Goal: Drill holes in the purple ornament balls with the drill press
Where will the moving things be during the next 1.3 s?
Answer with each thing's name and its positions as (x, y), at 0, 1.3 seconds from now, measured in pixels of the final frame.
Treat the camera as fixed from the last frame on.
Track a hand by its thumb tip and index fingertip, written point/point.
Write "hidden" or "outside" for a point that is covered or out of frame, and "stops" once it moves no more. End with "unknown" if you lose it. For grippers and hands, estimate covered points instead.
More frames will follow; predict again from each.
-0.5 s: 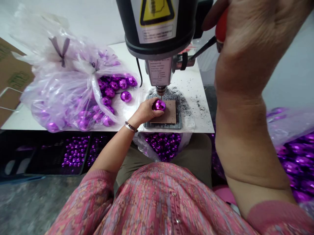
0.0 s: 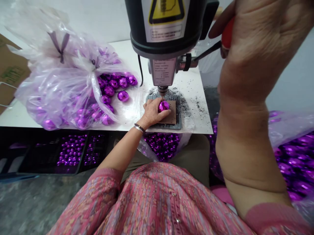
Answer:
drill press lever with red knob: (214, 48) (198, 74)

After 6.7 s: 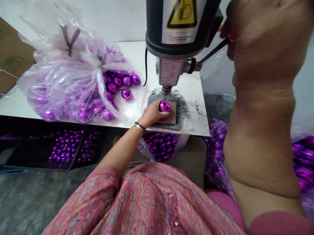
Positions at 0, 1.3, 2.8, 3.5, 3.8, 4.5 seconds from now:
drill press lever with red knob: (218, 48) (202, 76) (205, 72) (212, 64) (214, 60) (211, 60)
purple ornament ball: (164, 106) (165, 107) (165, 107) (107, 149) hidden hidden
purple ornament ball: (127, 94) (127, 94) (127, 94) (127, 94) (127, 94) (135, 99)
left hand: (168, 114)/(166, 106) (167, 112)/(164, 107) (169, 112)/(165, 104) (107, 142)/(106, 144) (72, 122)/(66, 117) (137, 105)/(135, 91)
right hand: outside/(245, 31) (209, 80)/(201, 89) (220, 62)/(211, 77) unknown

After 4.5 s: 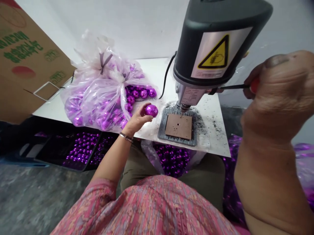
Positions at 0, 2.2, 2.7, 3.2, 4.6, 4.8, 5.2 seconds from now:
drill press lever with red knob: (238, 87) hidden hidden (237, 91) (236, 90) (233, 92) (227, 96)
purple ornament ball: hidden (137, 105) (145, 121) (147, 126) (185, 122) stops
left hand: (153, 117)/(152, 103) (138, 110)/(136, 101) (155, 126)/(149, 113) (151, 123)/(151, 123) (183, 127)/(182, 118) stops

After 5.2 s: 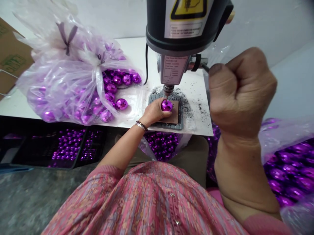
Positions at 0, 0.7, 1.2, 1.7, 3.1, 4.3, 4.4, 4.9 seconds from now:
drill press lever with red knob: (207, 69) (206, 77) (214, 65) (217, 61) (218, 62) stops
purple ornament ball: (167, 106) (166, 106) (165, 107) (160, 154) hidden hidden hidden hidden
purple ornament ball: (122, 104) (122, 104) (122, 104) hidden hidden (163, 103) (164, 103) (167, 105)
left hand: (170, 113)/(167, 102) (170, 113)/(167, 103) (170, 114)/(166, 102) (134, 105)/(134, 98) unknown
right hand: (216, 63)/(225, 82) (207, 85)/(206, 97) (243, 37)/(232, 73) (250, 9)/(247, 52) (246, 14)/(244, 54) (254, 17)/(237, 57) (255, 17)/(230, 57) (250, 23)/(251, 57)

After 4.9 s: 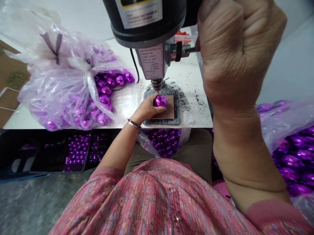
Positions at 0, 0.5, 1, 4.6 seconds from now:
drill press lever with red knob: (194, 50) (187, 62) (188, 69) hidden
left hand: (164, 109)/(162, 99) (164, 109)/(162, 99) (165, 109)/(163, 100) (124, 107)/(122, 106)
right hand: outside/(226, 37) (192, 64)/(190, 81) (192, 79)/(188, 86) unknown

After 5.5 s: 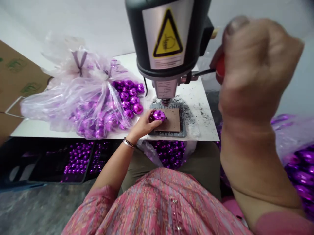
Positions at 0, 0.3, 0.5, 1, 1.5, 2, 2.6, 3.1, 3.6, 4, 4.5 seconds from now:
drill press lever with red knob: (207, 72) (208, 70) (209, 68) (210, 64) (199, 85) (199, 90) (197, 94) (208, 72) (204, 75) (205, 77) (207, 77)
purple ornament ball: (158, 117) (161, 115) (161, 115) (166, 115) (167, 114) (168, 115) (168, 115) (171, 139) hidden hidden hidden
purple ornament ball: (138, 109) (138, 109) (138, 109) (138, 109) (138, 109) (138, 109) (138, 109) (138, 109) (140, 107) (147, 115) hidden
left hand: (161, 121)/(158, 111) (163, 120)/(161, 109) (163, 120)/(162, 109) (168, 122)/(166, 108) (169, 122)/(167, 109) (169, 121)/(168, 109) (170, 121)/(168, 110) (169, 142)/(167, 125) (142, 113)/(139, 104) (146, 116)/(149, 111) unknown

